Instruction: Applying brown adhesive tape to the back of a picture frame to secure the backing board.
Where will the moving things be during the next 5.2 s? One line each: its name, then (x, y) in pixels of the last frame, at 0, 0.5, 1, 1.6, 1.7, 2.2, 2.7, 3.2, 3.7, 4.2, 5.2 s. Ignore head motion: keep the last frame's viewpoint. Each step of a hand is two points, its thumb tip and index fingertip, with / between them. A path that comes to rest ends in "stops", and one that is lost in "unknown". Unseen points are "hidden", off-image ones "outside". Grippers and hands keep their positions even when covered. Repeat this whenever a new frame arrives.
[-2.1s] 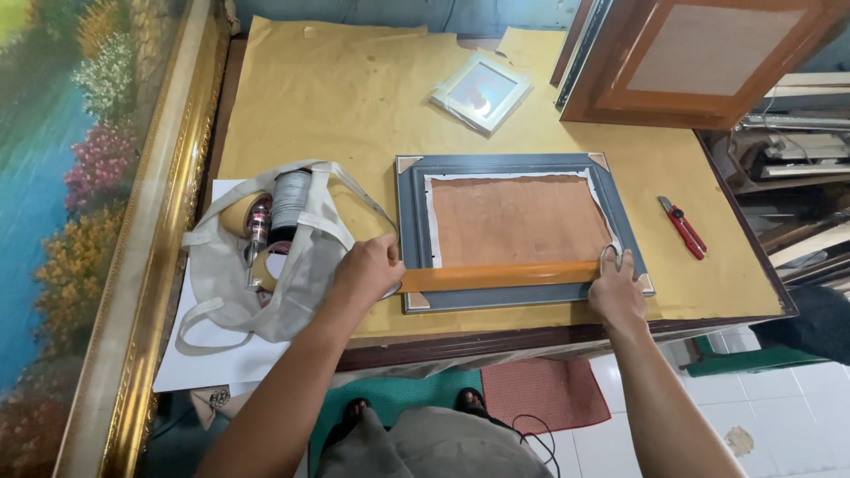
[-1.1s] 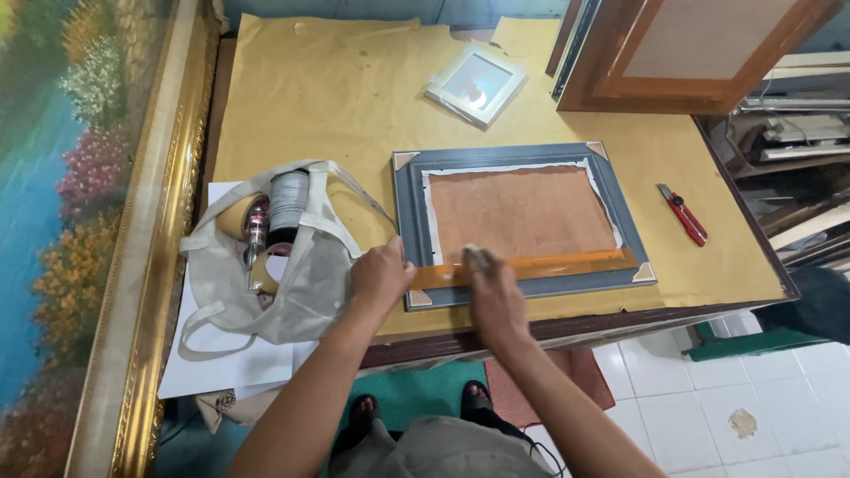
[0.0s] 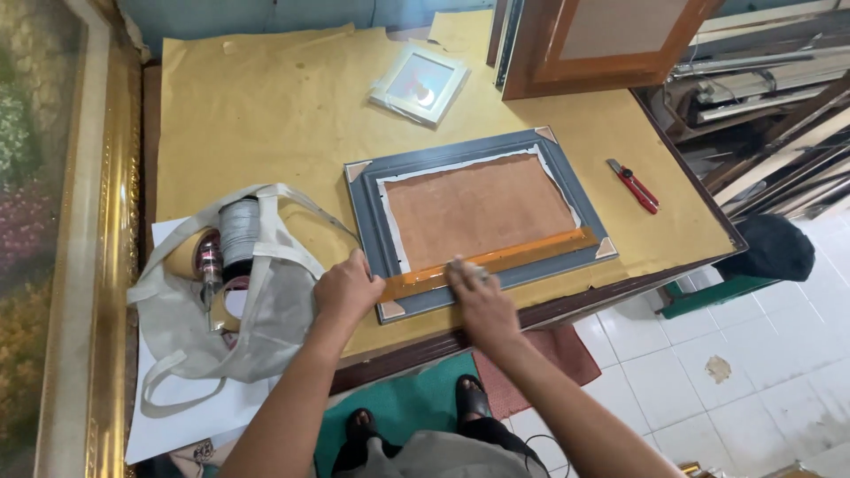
grey cloth rag: (466, 271) (511, 260) (576, 242) (564, 237) (501, 257) (515, 257) (420, 278) (439, 277) (601, 223) (637, 231) (637, 231)
red utility knife: (635, 186) (635, 186) (635, 186) (635, 186) (635, 186) (635, 186) (635, 186) (635, 186) (635, 186) (629, 182) (430, 303)
left hand: (375, 282)/(366, 279) (381, 284)/(370, 279) (388, 286)/(376, 279) (385, 284)/(376, 276) (385, 283)/(376, 276) (377, 285)/(374, 282) (383, 280)/(371, 281) (384, 282)/(372, 284) (400, 286)/(380, 283) (397, 283)/(388, 283) (394, 303)/(384, 270)
right hand: (476, 305)/(450, 272) (525, 288)/(506, 255) (582, 267)/(563, 241) (567, 263)/(548, 237) (513, 286)/(491, 259) (512, 291)/(493, 255) (420, 306)/(398, 276) (446, 305)/(423, 274) (614, 241)/(594, 218) (641, 191)/(652, 176) (429, 302)/(427, 280)

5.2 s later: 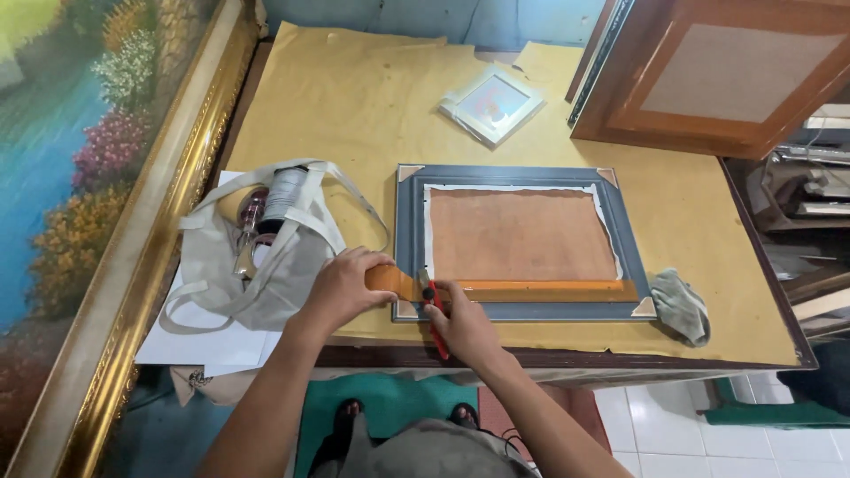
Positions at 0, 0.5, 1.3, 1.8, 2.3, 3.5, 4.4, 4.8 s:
brown packing tape roll: (380, 280) (382, 273) (376, 273) (380, 270) (454, 275) (523, 266) (491, 273) (493, 270)
red utility knife: (434, 313) (428, 318) (474, 219) (493, 231) stops
left hand: (394, 300)/(394, 266) (396, 293)/(400, 262) (396, 294)/(386, 250) (398, 292)/(391, 250) (449, 295)/(464, 249) (540, 273)/(525, 244) (507, 282)/(499, 255) (507, 281)/(502, 254)
right hand: (428, 310)/(434, 289) (415, 316)/(423, 296) (468, 223)/(467, 217) (444, 244)/(421, 253) (523, 253)/(536, 234) (651, 265)/(654, 265) (636, 276)/(640, 273) (635, 276)/(645, 271)

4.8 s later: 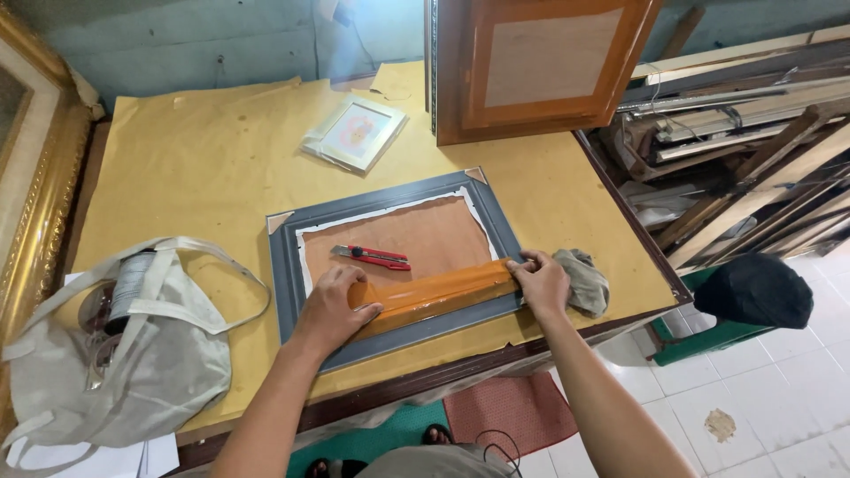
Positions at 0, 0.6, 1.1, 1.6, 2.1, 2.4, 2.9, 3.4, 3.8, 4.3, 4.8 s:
brown packing tape roll: (360, 301) (359, 292) (364, 300) (385, 303) hidden hidden hidden hidden hidden hidden (385, 271)
grey cloth rag: (584, 280) (584, 280) (584, 280) (582, 290) (529, 270) (516, 262) (517, 262) (481, 280) (453, 292) (477, 281) (513, 265)
left hand: (377, 308)/(366, 283) (381, 289)/(366, 266) (382, 305)/(369, 284) (390, 307)/(378, 281) (390, 308)/(379, 281) (390, 307)/(380, 280) (390, 309)/(380, 281) (389, 310)/(379, 283) (390, 310)/(380, 283) (390, 311)/(377, 284) (393, 290)/(395, 247)
right hand: (510, 264)/(521, 255) (511, 262)/(523, 254) (509, 261)/(523, 253) (536, 265)/(545, 253) (527, 279)/(526, 268) (495, 281)/(498, 263) (487, 276)/(500, 261) (445, 301)/(457, 281) (419, 317)/(434, 287) (438, 305)/(457, 280) (473, 289)/(481, 269)

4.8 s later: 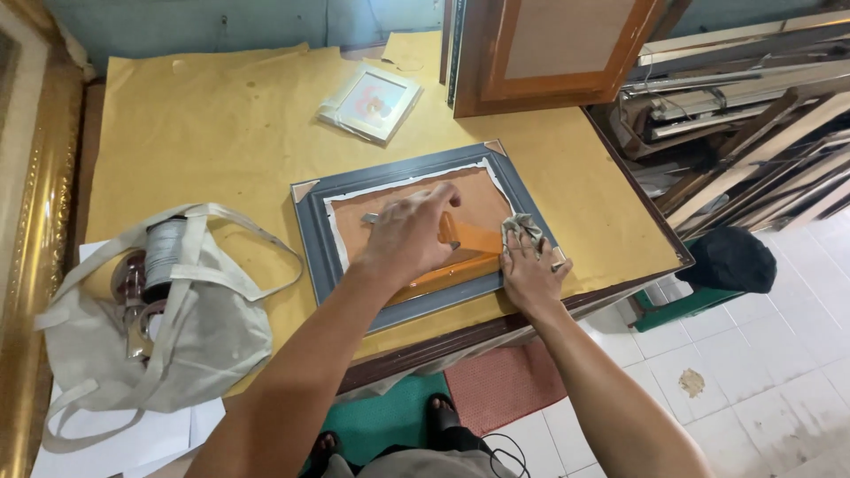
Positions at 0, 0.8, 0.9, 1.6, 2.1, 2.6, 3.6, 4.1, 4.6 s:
brown packing tape roll: (442, 230) (278, 305) (282, 305) (294, 297) (293, 298) (293, 298) (292, 295) (295, 295) (287, 294)
grey cloth rag: (523, 235) (518, 231) (518, 233) (443, 260) (424, 258) (475, 247) (334, 276) (428, 246) (450, 256)
red utility knife: (373, 219) (373, 219) (373, 219) (373, 219) (373, 219) (373, 219) (373, 219) (373, 219) (398, 209)
left hand: (450, 248)/(453, 206) (296, 297)/(284, 292) (299, 297)/(285, 292) (309, 294)/(299, 288) (308, 293)/(297, 288) (308, 293)/(297, 289) (308, 291)/(296, 286) (310, 289)/(300, 285) (311, 285)/(279, 275)
right hand: (506, 252)/(510, 234) (508, 263)/(510, 233) (508, 263)/(509, 234) (434, 298)/(429, 260) (411, 290)/(413, 263) (445, 269)/(465, 246) (326, 315)/(325, 283) (421, 244)/(435, 238) (412, 222)/(411, 210)

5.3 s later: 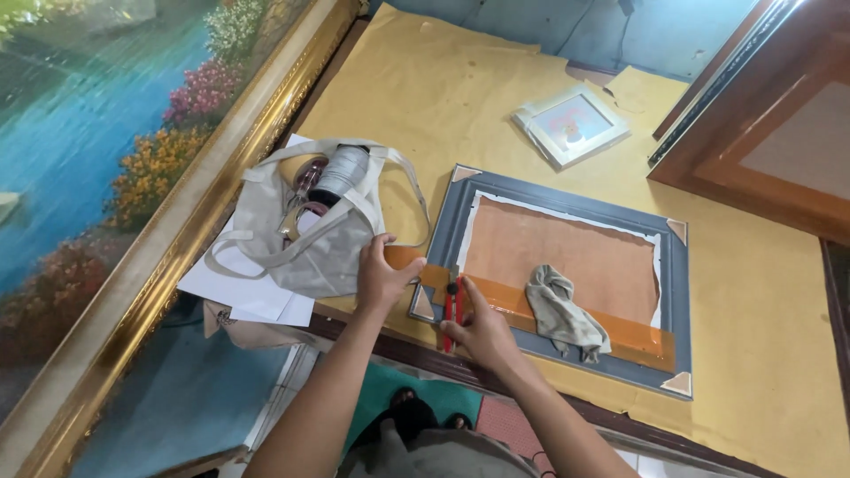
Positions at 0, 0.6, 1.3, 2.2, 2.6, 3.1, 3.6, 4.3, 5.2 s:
brown packing tape roll: (397, 259) (403, 253) (415, 247) (513, 259) (493, 245) (434, 251) (425, 247) (464, 252) (703, 341)
grey cloth rag: (564, 313) (564, 313) (564, 313) (564, 313) (564, 313) (669, 345) (490, 299) (695, 385) (704, 401)
red utility knife: (452, 309) (439, 316) (446, 308) (734, 318) (741, 323) stops
left hand: (426, 265)/(395, 239) (428, 253)/(405, 234) (445, 251)/(423, 231) (533, 264)/(522, 273) (516, 254)/(503, 253) (458, 264)/(453, 263) (434, 257)/(430, 256) (499, 276)/(472, 269) (720, 377)/(711, 349)
right hand: (441, 326)/(463, 278) (429, 329)/(453, 282) (434, 328)/(451, 278) (721, 323)/(749, 320) (591, 304)/(595, 275) (607, 351)/(637, 316) (458, 321)/(443, 285) (728, 373)/(721, 347) (732, 419)/(721, 406)

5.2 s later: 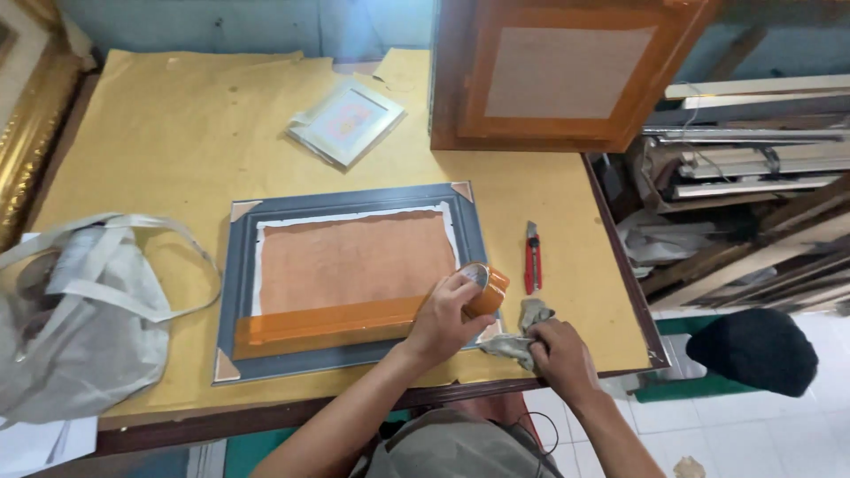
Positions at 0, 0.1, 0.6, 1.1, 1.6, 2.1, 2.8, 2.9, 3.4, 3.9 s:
brown packing tape roll: (483, 289) (501, 278) (513, 265) stops
grey cloth rag: (518, 336) (540, 339) (568, 314) (564, 325) stops
tan tape roll: (34, 274) (34, 274) (34, 274) (34, 274) (34, 274) (34, 274) (20, 257) (14, 260) outside (300, 307)
tan tape roll: hidden hidden hidden hidden hidden (14, 334) (50, 326) stops
off-white tote bag: (77, 325) (77, 325) (77, 325) (77, 325) (103, 318) (104, 322) (69, 335) stops
left hand: (494, 320)/(482, 298) (513, 308)/(502, 284) (515, 301)/(521, 267) (287, 327)/(273, 308) (68, 372)/outside (51, 404)/(57, 378) outside outside outside (241, 303)/(259, 295)
right hand: (540, 343)/(531, 335) (572, 328)/(559, 330) (587, 293)/(585, 279) (396, 286)/(390, 278) (67, 328)/(62, 317) (14, 336)/(7, 336) (26, 309)/(49, 300) (24, 311)/(46, 302) (18, 314)/(39, 295) (260, 317)/(275, 263)

